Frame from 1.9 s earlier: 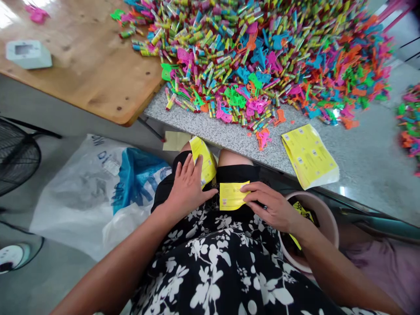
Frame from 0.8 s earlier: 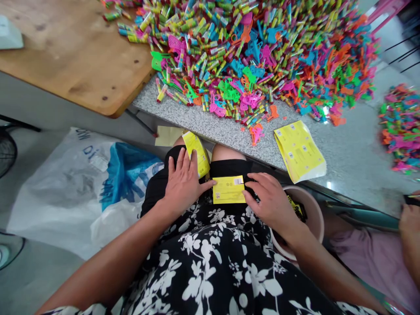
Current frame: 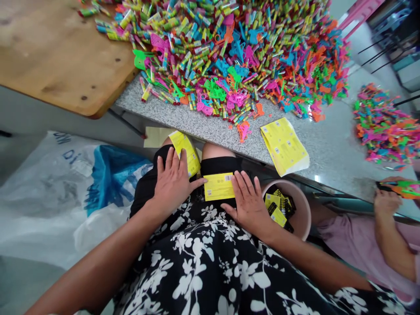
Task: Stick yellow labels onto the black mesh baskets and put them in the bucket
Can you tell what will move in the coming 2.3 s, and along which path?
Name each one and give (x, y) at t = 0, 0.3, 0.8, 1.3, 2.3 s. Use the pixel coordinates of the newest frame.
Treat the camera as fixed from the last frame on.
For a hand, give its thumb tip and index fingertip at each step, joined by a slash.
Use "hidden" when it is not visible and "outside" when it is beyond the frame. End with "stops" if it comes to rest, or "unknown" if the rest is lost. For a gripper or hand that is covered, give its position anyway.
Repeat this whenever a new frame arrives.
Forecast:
black mesh basket with yellow label: (220, 186) (219, 187) (220, 187) (293, 216) hidden
partly used yellow label sheet: (186, 151) (195, 156) (188, 158) (177, 150) (226, 161)
left hand: (204, 179)/(183, 150) (209, 192)/(193, 155) (196, 182)/(186, 155) (157, 159)/(151, 142) (215, 161)/(214, 155)
right hand: (222, 206)/(230, 177) (222, 198)/(230, 173) (226, 202)/(228, 177) (286, 220)/(295, 211) (247, 142)/(244, 139)

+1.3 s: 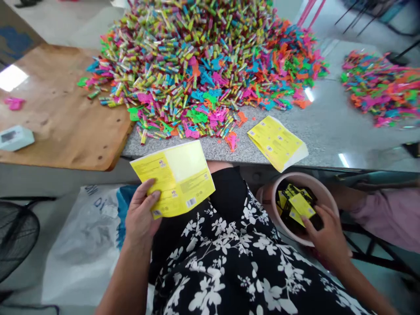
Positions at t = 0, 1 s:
partly used yellow label sheet: (175, 179) (215, 177)
left hand: (159, 192)/(152, 179) (206, 180)/(206, 173)
right hand: (298, 215)/(306, 203) (225, 157)/(224, 155)

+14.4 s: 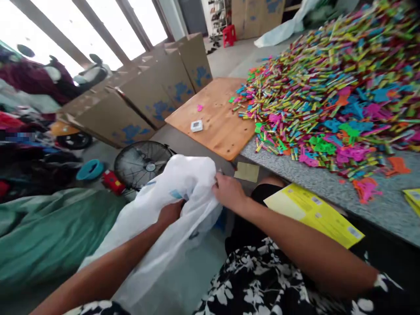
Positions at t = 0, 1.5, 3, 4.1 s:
partly used yellow label sheet: (314, 213) (314, 213) (350, 223) (322, 197)
large white plastic bag: (167, 223) (187, 292) (240, 240) (240, 240)
stack of black mesh baskets: hidden (177, 208) (291, 231) (338, 258)
right hand: (216, 186)/(216, 183) (215, 203)/(216, 198) (389, 250)/(395, 252) (407, 212)/(393, 190)

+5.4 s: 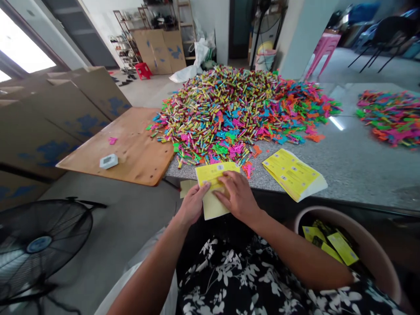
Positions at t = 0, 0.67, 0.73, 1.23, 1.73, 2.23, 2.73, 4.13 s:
partly used yellow label sheet: (215, 187) (227, 189) (227, 189) (219, 194) (162, 218) (170, 209) (177, 201) (177, 201)
yellow label: (218, 171) (223, 176) (223, 176) (230, 171) (236, 173) (221, 193) (221, 203) (223, 206)
left hand: (211, 182)/(215, 180) (220, 192)/(221, 196) (220, 193)/(218, 199) (196, 188)/(201, 187) (164, 193)/(159, 197) (204, 186)/(206, 187) (211, 197)/(208, 195) (208, 201)/(216, 202)
right hand: (215, 192)/(217, 180) (218, 185)/(217, 181) (220, 184)/(217, 183) (240, 164)/(247, 175) (247, 177)/(244, 179) (231, 188)/(228, 191) (231, 197)/(229, 199) (234, 204)/(230, 206)

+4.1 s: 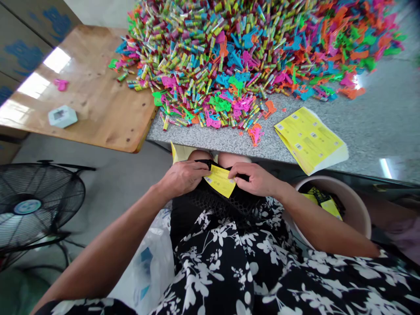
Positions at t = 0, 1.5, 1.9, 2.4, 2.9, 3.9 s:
yellow label: (220, 181) (216, 191) (216, 192) (213, 189) (216, 190) (219, 192)
black mesh basket: (222, 179) (216, 191) (216, 192) (211, 191) (213, 191) (219, 192)
left hand: (201, 175)/(212, 176) (198, 195)/(197, 178) (202, 214)/(196, 182) (203, 208)/(196, 183) (204, 207)/(198, 181) (210, 208)/(202, 184)
right hand: (235, 180)/(229, 182) (239, 209)/(228, 186) (241, 203)/(228, 184) (208, 219)/(209, 182) (222, 206)/(217, 173) (234, 205)/(230, 177)

